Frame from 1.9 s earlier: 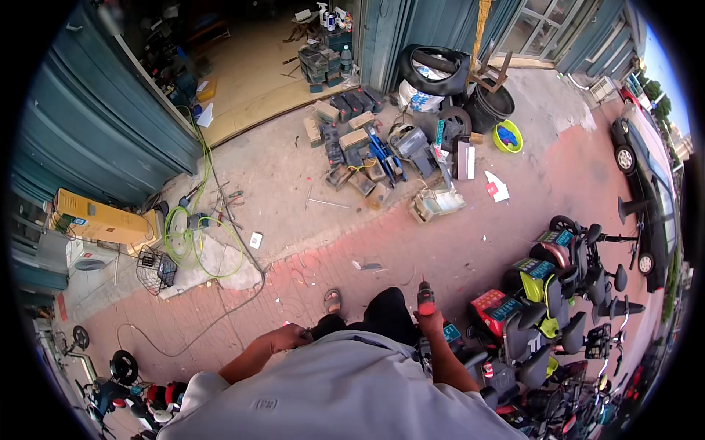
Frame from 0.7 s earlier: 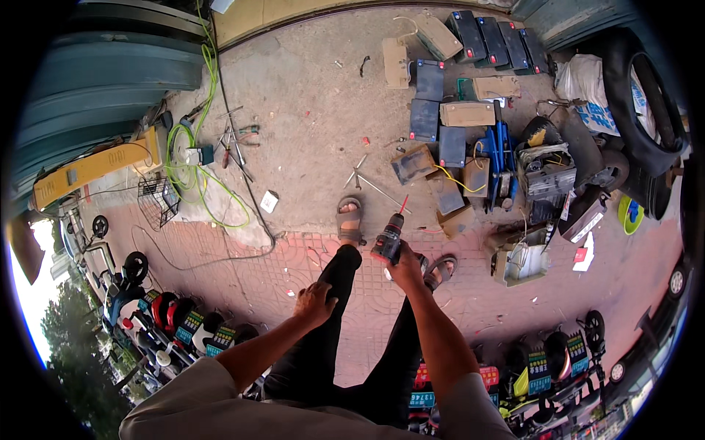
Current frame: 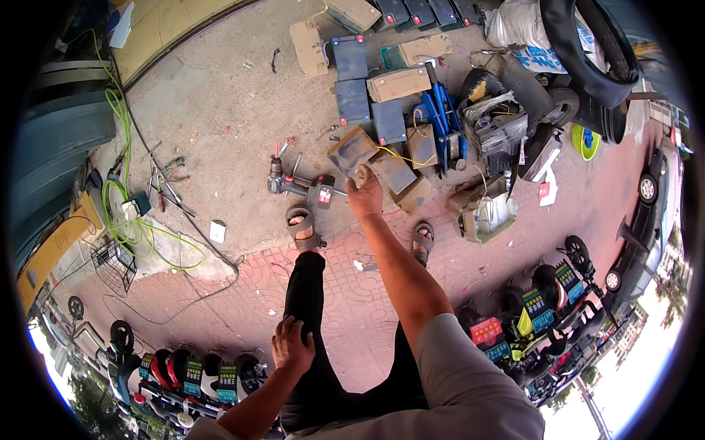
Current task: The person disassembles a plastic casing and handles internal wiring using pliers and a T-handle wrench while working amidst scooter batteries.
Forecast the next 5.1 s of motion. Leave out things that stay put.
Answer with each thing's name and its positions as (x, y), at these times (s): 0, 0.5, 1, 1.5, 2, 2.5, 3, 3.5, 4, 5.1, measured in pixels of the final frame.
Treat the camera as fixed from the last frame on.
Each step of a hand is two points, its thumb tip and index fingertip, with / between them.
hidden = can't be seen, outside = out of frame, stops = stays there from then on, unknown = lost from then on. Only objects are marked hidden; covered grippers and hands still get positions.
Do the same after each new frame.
beige plastic battery casing: (488, 212) (488, 212) (488, 212) (486, 214) (487, 245) (484, 264) (433, 258) (281, 276) (233, 247) (208, 349)
white wire: hidden (478, 178) (478, 178) (477, 178) (487, 219) (496, 287) (448, 317) (329, 329) (292, 285) (224, 333)
left hand: (310, 336)/(301, 324) (339, 334)/(332, 324) (345, 332)/(338, 321) (344, 333)/(338, 324) (348, 330)/(341, 321) (459, 279)/(440, 271) (412, 291)/(411, 281) (279, 306)/(286, 294) (247, 284)/(251, 264) (221, 335)/(213, 323)
right hand: (348, 179)/(361, 166) (468, 211)/(477, 215) (452, 249)/(444, 243) (449, 219)/(450, 214) (460, 273)/(454, 268) (478, 318)/(475, 306) (470, 302)/(470, 284) (398, 405)/(389, 394) (407, 257)/(414, 243) (315, 202)/(308, 181)

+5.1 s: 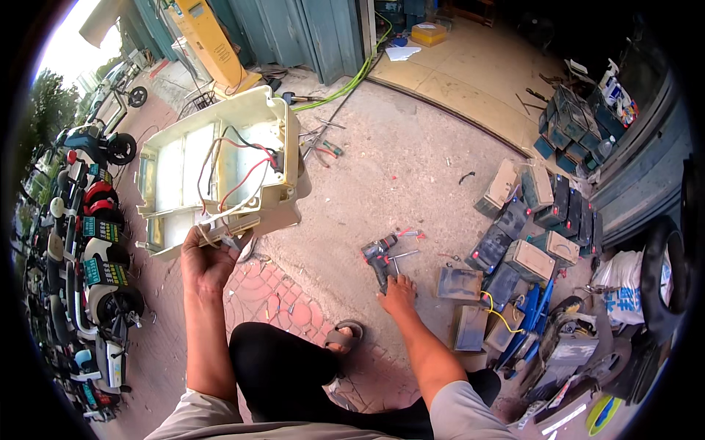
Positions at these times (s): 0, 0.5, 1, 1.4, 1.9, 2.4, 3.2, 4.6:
red and black cordless drill: (380, 262) (378, 267) (405, 256) (405, 256) (407, 257) (406, 258) (409, 278) (409, 278)
beige plastic battery casing: (220, 170) (258, 278) (296, 244) (289, 254) (302, 261) (302, 261) (277, 272) (353, 181)
red-handled pliers: (323, 154) (323, 154) (323, 154) (323, 154) (318, 157) (342, 186) (357, 312) (422, 379)
white wire: (240, 206) (279, 312) (305, 285) hidden hidden hidden hidden (348, 302)
left hand: (205, 224)/(219, 211) (248, 311)/(256, 305) (279, 271)/(290, 272) (243, 227)/(240, 221) (325, 171)/(321, 171) (342, 202)/(337, 199) (262, 274)/(256, 269) (315, 205)/(310, 207)
right hand: (379, 296)/(393, 277) (376, 293)/(392, 283) (398, 274)/(411, 273) (397, 275)/(410, 274) (398, 275)/(412, 273) (398, 273)/(412, 269) (369, 289)/(362, 287) (418, 376)/(405, 362)

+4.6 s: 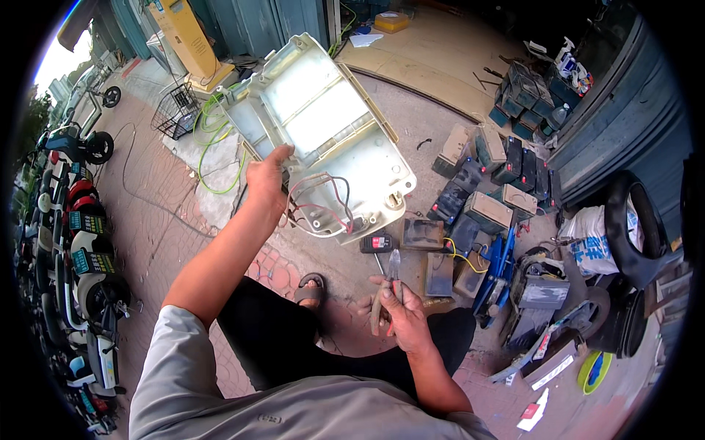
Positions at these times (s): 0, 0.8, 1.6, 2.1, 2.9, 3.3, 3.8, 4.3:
beige plastic battery casing: (319, 134) (335, 162) (339, 164) (341, 164) (343, 156) stops
red-handled pliers: (390, 290) (396, 323) (371, 313) (369, 307) (366, 289) (365, 286) (361, 299) (361, 296)
white wire: (319, 233) (336, 255) (335, 262) (336, 263) (336, 260) stops
left hand: (290, 149)/(285, 154) (309, 174)/(304, 175) (312, 177)/(305, 181) (314, 176)/(309, 179) (313, 172)/(308, 173) stops
right hand: (386, 290)/(374, 282) (389, 312)/(372, 305) (365, 310)/(343, 307) (363, 304)/(340, 305) (357, 283)/(348, 306) (348, 282)/(348, 303) (357, 284)/(337, 289) (358, 284)/(341, 293)

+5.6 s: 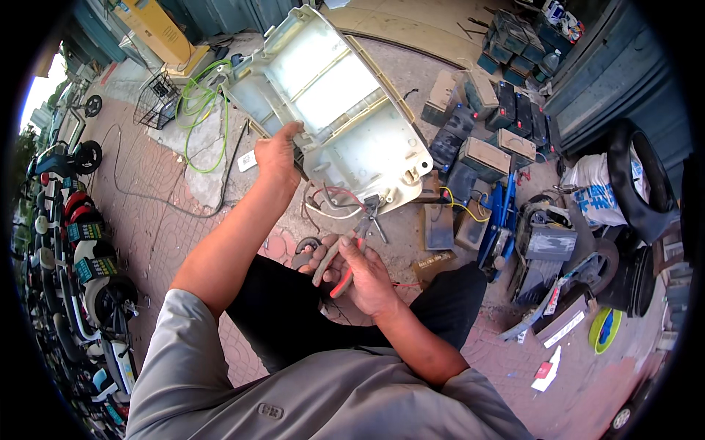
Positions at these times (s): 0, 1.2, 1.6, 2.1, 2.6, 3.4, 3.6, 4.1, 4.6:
beige plastic battery casing: (331, 108) (329, 107) (333, 106) (332, 105) (330, 102) (327, 103) (328, 106) (337, 110) (345, 117)
red-handled pliers: (350, 244) (374, 236) (376, 238) (378, 245) (375, 243) (375, 239) (373, 241) (372, 246) (372, 251)
left hand: (300, 122)/(296, 129) (297, 123)/(291, 131) (300, 121)/(292, 119) (302, 121)/(287, 112) (301, 123)/(290, 115) (298, 122)/(289, 116) (299, 121)/(287, 112) (305, 121)/(286, 108) (314, 123)/(292, 111)
right hand: (348, 237)/(327, 244) (361, 247)/(356, 265) (365, 245)/(360, 257) (373, 237)/(359, 251) (370, 240)/(355, 247) (364, 240)/(352, 252) (361, 249)/(353, 259) (363, 256)/(357, 261) (366, 255)/(369, 271)

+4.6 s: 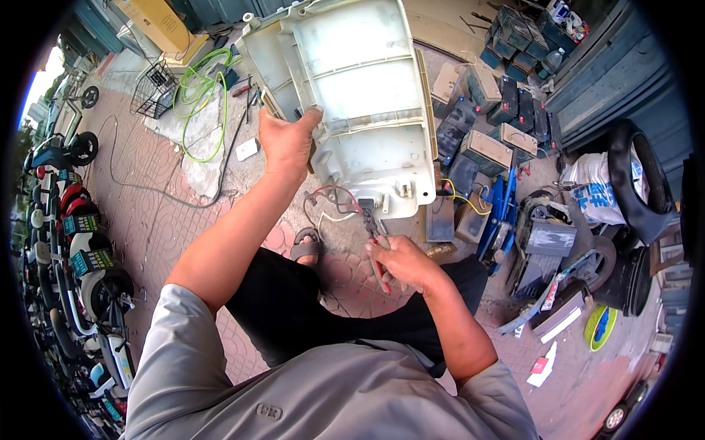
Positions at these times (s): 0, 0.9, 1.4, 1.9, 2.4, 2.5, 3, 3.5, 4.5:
beige plastic battery casing: (350, 104) (337, 93) (334, 97) (337, 94) (341, 97) (340, 95) (337, 94) (344, 95) (350, 103)
red-handled pliers: (376, 242) (372, 224) (366, 232) (366, 248) (376, 240) (378, 238) (387, 230) (374, 244) (367, 246)
white wire: (336, 219) (342, 208) hidden hidden hidden hidden hidden hidden (331, 253)
left hand: (319, 110)/(296, 97) (306, 106)/(287, 95) (304, 107)/(287, 102) (307, 106)/(288, 93) (306, 105)/(289, 94) (305, 105)/(289, 93) (304, 104)/(287, 92) (310, 104)/(293, 91) (317, 104)/(296, 88)
right hand: (369, 247)/(372, 262) (356, 222)/(359, 246) (365, 236)/(378, 233) (358, 250)/(344, 260) (362, 265)/(364, 269) (366, 263)/(374, 259) (374, 246)/(367, 247) (364, 254)/(349, 259) (353, 242)/(354, 261)

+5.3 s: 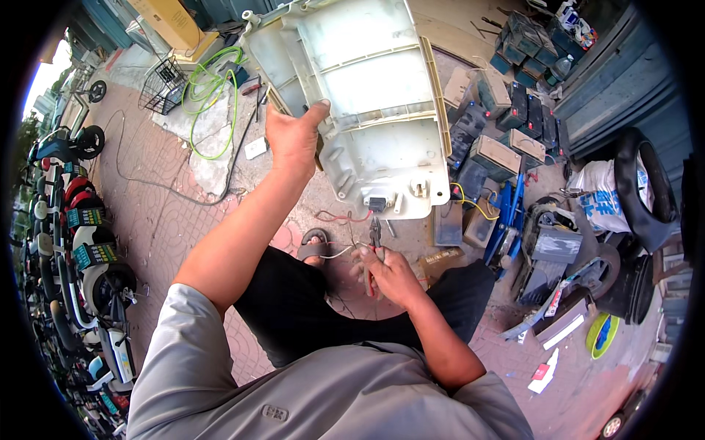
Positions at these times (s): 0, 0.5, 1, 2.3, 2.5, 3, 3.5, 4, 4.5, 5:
beige plastic battery casing: (358, 104) (357, 106) (357, 106) (355, 100) (353, 101) (355, 104) (353, 98) (352, 98) (348, 99) (359, 126)
red-handled pliers: (374, 244) (370, 245) (370, 241) (372, 233) (368, 235) (368, 239) (360, 237) (362, 232) (393, 241) (434, 214)
white wire: (337, 255) (336, 254) (335, 254) (334, 255) (333, 255) (335, 254) (338, 254) (341, 255) (345, 255) (381, 269)
left hand: (327, 103)/(306, 90) (328, 105)/(306, 93) (328, 106)/(304, 95) (324, 107)/(301, 94) (323, 105)/(299, 90) (325, 106)/(301, 96) (319, 108)/(301, 94) (318, 110)/(310, 103) (319, 109)/(302, 97) (329, 123)/(337, 119)
right hand: (363, 253)/(360, 265) (360, 252)/(356, 264) (359, 248)/(351, 258) (351, 239)/(359, 257) (354, 239)/(350, 257) (359, 243)/(350, 258) (353, 242)/(341, 250) (349, 235)/(346, 253) (383, 243)/(372, 246) (433, 208)/(420, 212)

